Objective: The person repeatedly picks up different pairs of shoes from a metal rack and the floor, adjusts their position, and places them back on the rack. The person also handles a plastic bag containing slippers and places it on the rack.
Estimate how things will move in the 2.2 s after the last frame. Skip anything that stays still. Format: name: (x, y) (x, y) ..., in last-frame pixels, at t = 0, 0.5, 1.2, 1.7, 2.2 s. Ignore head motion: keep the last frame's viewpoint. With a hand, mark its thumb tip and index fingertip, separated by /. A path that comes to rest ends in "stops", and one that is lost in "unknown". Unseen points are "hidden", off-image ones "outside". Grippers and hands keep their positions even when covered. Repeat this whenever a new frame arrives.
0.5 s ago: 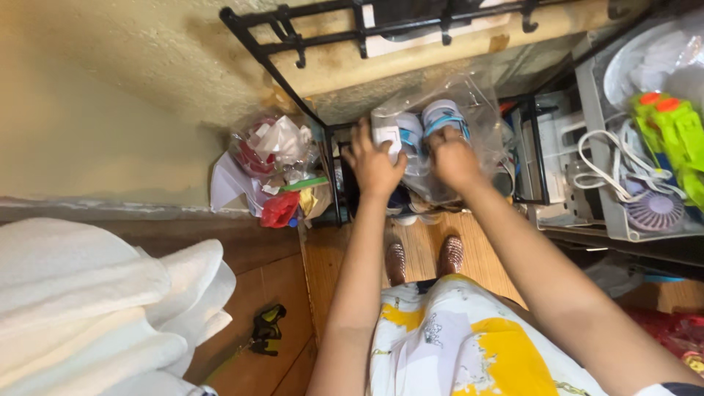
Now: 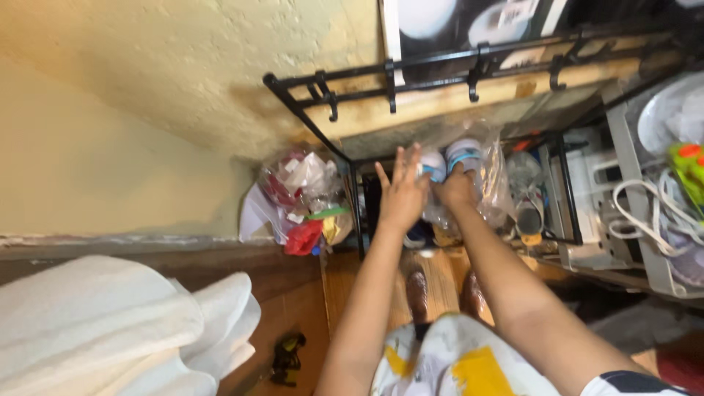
clear plastic bag with white and blue slippers: (460, 178) (472, 177) (485, 188) (473, 196) (481, 189)
left hand: (423, 185)/(427, 175) (421, 185)/(429, 150) (454, 163)/(465, 142) (429, 135)/(440, 146) (455, 143)/(457, 143)
right hand: (429, 182)/(458, 165) (469, 174)/(481, 168) (489, 184)/(494, 166) (494, 180)/(492, 166) (494, 166)/(497, 151)

